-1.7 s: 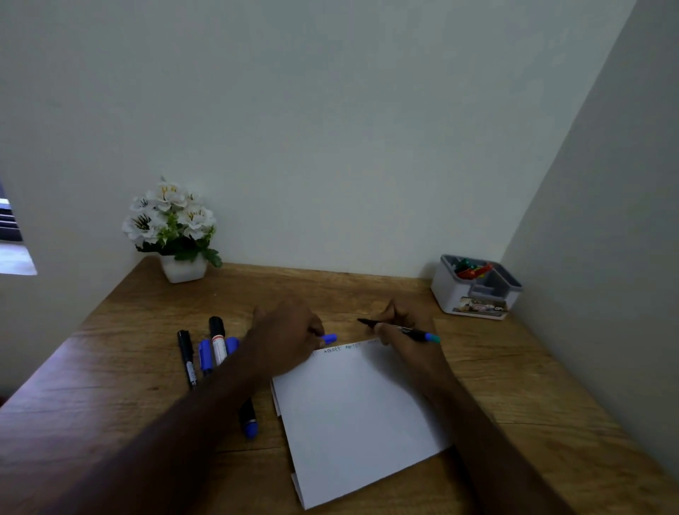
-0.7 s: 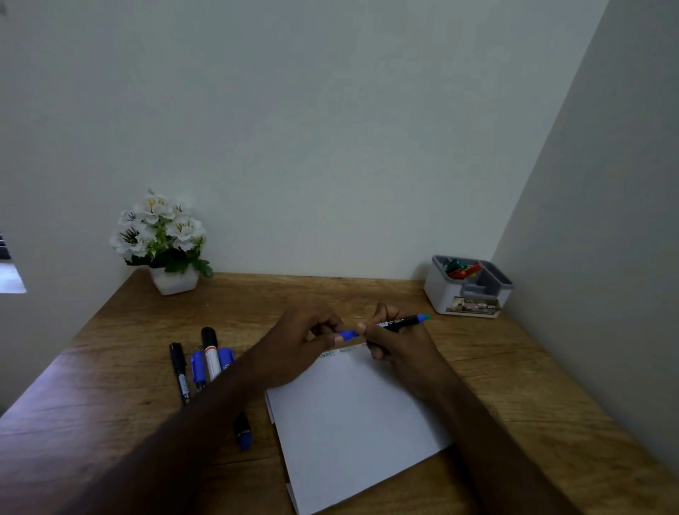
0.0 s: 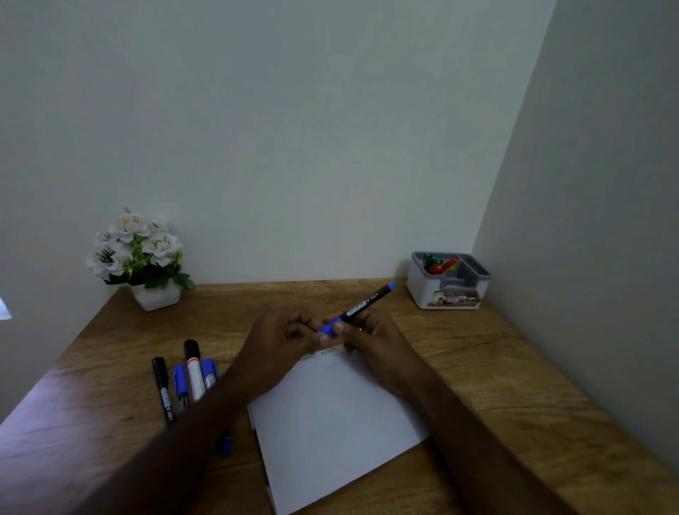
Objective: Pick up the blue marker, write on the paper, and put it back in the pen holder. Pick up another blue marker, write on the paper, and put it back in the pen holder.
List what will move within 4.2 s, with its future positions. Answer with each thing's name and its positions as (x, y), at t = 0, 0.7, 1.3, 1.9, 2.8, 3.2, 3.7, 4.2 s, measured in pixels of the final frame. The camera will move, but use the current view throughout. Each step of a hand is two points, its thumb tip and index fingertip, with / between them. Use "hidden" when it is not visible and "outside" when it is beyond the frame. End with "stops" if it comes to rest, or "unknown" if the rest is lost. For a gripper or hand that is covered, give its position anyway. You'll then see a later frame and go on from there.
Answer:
thin blue marker: (356, 310) (496, 249) (497, 262) (488, 268) stops
thick blue marker: (217, 408) (217, 408) (217, 408) (217, 408) (198, 383) (208, 338) (198, 355) (291, 341)
slim blue marker cap: (330, 327) (514, 257) (501, 260) (492, 266) stops
wide blue marker cap: (209, 370) (209, 370) (209, 370) (208, 362) (206, 351) (214, 312) (211, 339) (242, 344)
left hand: (330, 338)/(325, 334) (424, 289)/(413, 289) (446, 291)/(437, 294) (350, 302)/(345, 310) (188, 343)/(195, 340) (201, 333)/(210, 312) (196, 334)/(206, 324) (240, 332)/(241, 336)
right hand: (333, 325)/(325, 323) (499, 253)/(501, 252) (487, 265)/(493, 263) (381, 291)/(380, 292) (192, 355)/(213, 365) (222, 316)/(214, 336) (200, 340)/(199, 326) (308, 307)/(285, 303)

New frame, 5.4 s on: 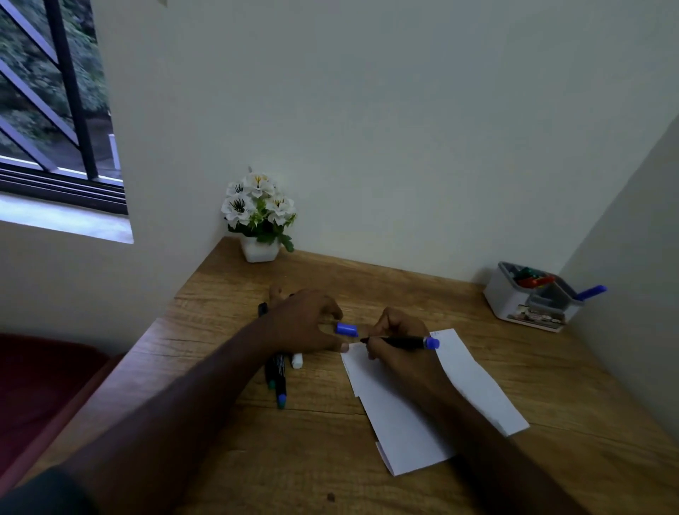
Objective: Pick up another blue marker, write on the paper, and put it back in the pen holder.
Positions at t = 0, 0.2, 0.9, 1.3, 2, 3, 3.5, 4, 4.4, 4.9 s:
thick blue marker: (401, 342) (393, 334) (386, 338) (388, 337) (389, 336) (392, 334) (394, 336) (394, 334) (400, 336) (401, 335)
right hand: (365, 337)/(372, 344) (362, 336)/(368, 348) (348, 338)/(365, 353) (349, 339)/(368, 351) (349, 338)/(369, 349) (356, 335)/(373, 347) (362, 335)/(376, 349) (360, 335)/(375, 348) (371, 334)/(382, 350) (370, 336)/(383, 350)

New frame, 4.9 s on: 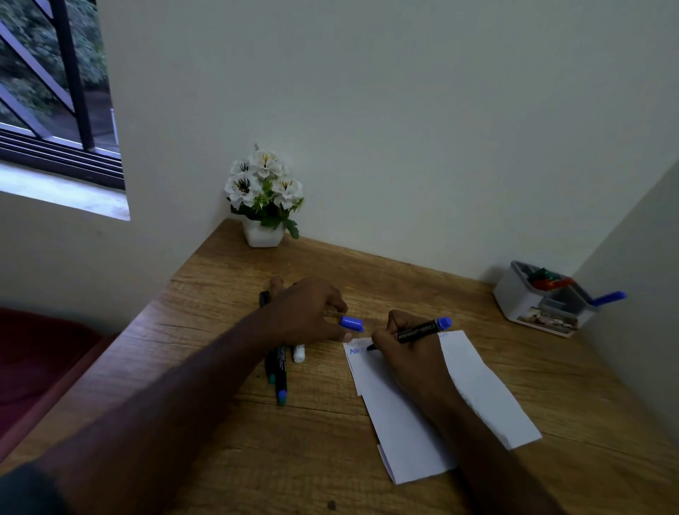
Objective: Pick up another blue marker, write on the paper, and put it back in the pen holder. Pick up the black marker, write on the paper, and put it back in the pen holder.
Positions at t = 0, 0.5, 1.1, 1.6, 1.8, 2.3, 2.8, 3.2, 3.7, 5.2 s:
thick blue marker: (411, 333) (411, 332) (415, 332) (422, 326) (434, 321) (432, 317) (417, 312) (413, 315) (450, 281) (597, 301)
wide blue marker cap: (352, 324) (352, 324) (352, 324) (352, 326) (359, 300) (367, 308) (370, 306) (365, 313) hidden (597, 301)
left hand: (354, 332)/(347, 306) (353, 331)/(346, 306) (354, 332)/(347, 306) (356, 324)/(356, 314) (362, 299)/(366, 289) (374, 307)/(384, 296) (375, 305)/(384, 300) (374, 313)/(382, 314) (421, 317)/(433, 312) (526, 291)/(522, 288)
right hand: (376, 332)/(390, 347) (378, 331)/(391, 345) (380, 329)/(394, 345) (388, 317)/(393, 325) (418, 312)/(411, 315) (424, 310)/(419, 317) (413, 307)/(416, 317) (407, 308)/(418, 322) (415, 301)/(410, 286) (624, 263)/(623, 271)

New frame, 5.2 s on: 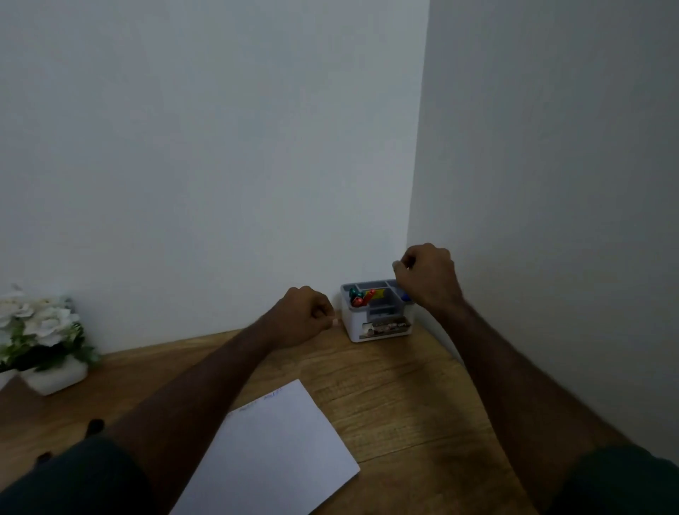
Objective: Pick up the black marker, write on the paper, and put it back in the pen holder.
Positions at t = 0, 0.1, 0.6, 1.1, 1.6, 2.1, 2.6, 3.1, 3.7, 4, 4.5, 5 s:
black marker with white barrel: (95, 427) (95, 427) (95, 427) (107, 452) (126, 429) (131, 402) (131, 406) (193, 371) (239, 388) (230, 415) (244, 416) (239, 419)
black marker cap: (95, 427) (95, 427) (103, 425) (111, 424) (107, 417) (100, 398) (119, 401) (137, 403) (173, 439) hidden hidden hidden
left hand: (332, 320)/(332, 317) (322, 323)/(322, 322) (123, 409)/(126, 413) (69, 441)/(106, 416) (77, 416)/(85, 418) (78, 417)/(96, 401) (94, 415)/(116, 400) (99, 415)/(114, 405) (141, 455)/(158, 424) (154, 479)/(182, 450) stops
right hand: (396, 262)/(402, 267) (373, 271)/(377, 278) (152, 431)/(158, 441) (75, 466)/(101, 466) (100, 442)/(115, 425) (101, 406)/(108, 424) (103, 413)/(105, 412) (177, 382)/(149, 374) (186, 369)/(184, 403) (174, 423)/(182, 432) (195, 438)/(207, 445) (192, 439)/(208, 445)

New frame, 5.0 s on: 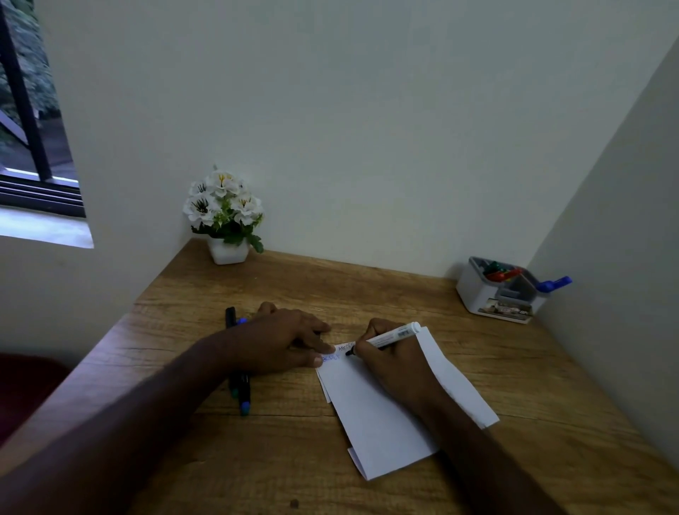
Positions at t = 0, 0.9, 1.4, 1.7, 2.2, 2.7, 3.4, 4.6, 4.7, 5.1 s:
black marker with white barrel: (384, 339) (388, 337) (389, 336) (392, 336) (392, 334) (394, 335) (399, 334) (401, 331) (411, 329) (402, 327)
black marker cap: hidden hidden hidden hidden hidden hidden hidden hidden (308, 342) (315, 328)
left hand: (324, 356)/(335, 345) (323, 356)/(338, 341) (325, 356)/(338, 338) (325, 357)/(338, 338) (324, 356)/(338, 338) (325, 357)/(338, 339) (324, 357)/(337, 339) (324, 357)/(339, 339) (325, 355)/(338, 328) (315, 330)/(321, 321)
right hand: (359, 339)/(367, 349) (359, 338)/(371, 350) (361, 337)/(371, 348) (363, 338)/(373, 349) (365, 339)/(377, 350) (366, 336)/(377, 349) (370, 336)/(382, 349) (372, 332)/(387, 346) (380, 328)/(391, 338) (378, 316)/(381, 331)

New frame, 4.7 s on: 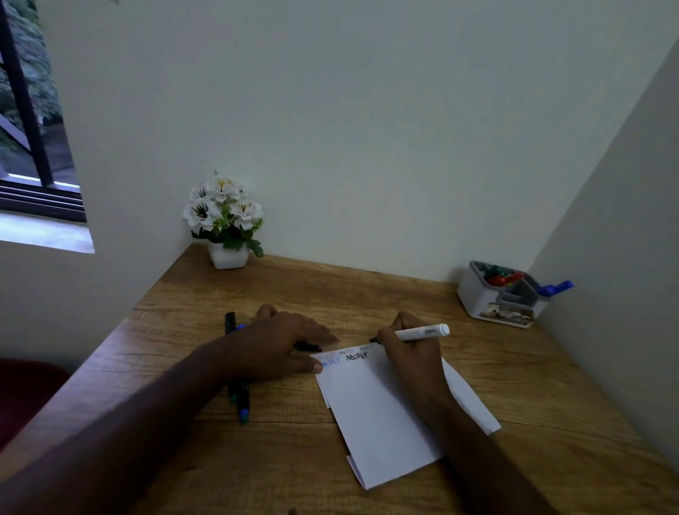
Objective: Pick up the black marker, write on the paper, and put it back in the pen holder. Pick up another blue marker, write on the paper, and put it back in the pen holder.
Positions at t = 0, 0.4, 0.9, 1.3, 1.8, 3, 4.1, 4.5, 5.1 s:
black marker with white barrel: (411, 334) (400, 332) (386, 337) (379, 333) (378, 333) (583, 254) (551, 282) stops
thin blue marker: (243, 393) (243, 393) (243, 393) (243, 393) (243, 393) (243, 393) (243, 393) (243, 393) (239, 356)
black marker cap: (308, 347) (313, 334) (328, 331) (336, 330) (339, 339) (601, 249) (555, 280) stops
left hand: (324, 361)/(338, 333) (315, 335)/(321, 326) (328, 338)/(335, 325) (330, 333)/(340, 325) (336, 348)/(340, 339) (503, 288)/(496, 285) (372, 299)/(369, 304) (231, 320)/(241, 318) (219, 341)/(234, 325)
right hand: (380, 333)/(391, 343) (378, 321)/(381, 337) (366, 328)/(370, 341) (372, 331)/(374, 336) (363, 328)/(369, 337) (588, 253)/(595, 255) (392, 297)/(394, 301) (253, 353)/(264, 352) (227, 341)/(247, 331)

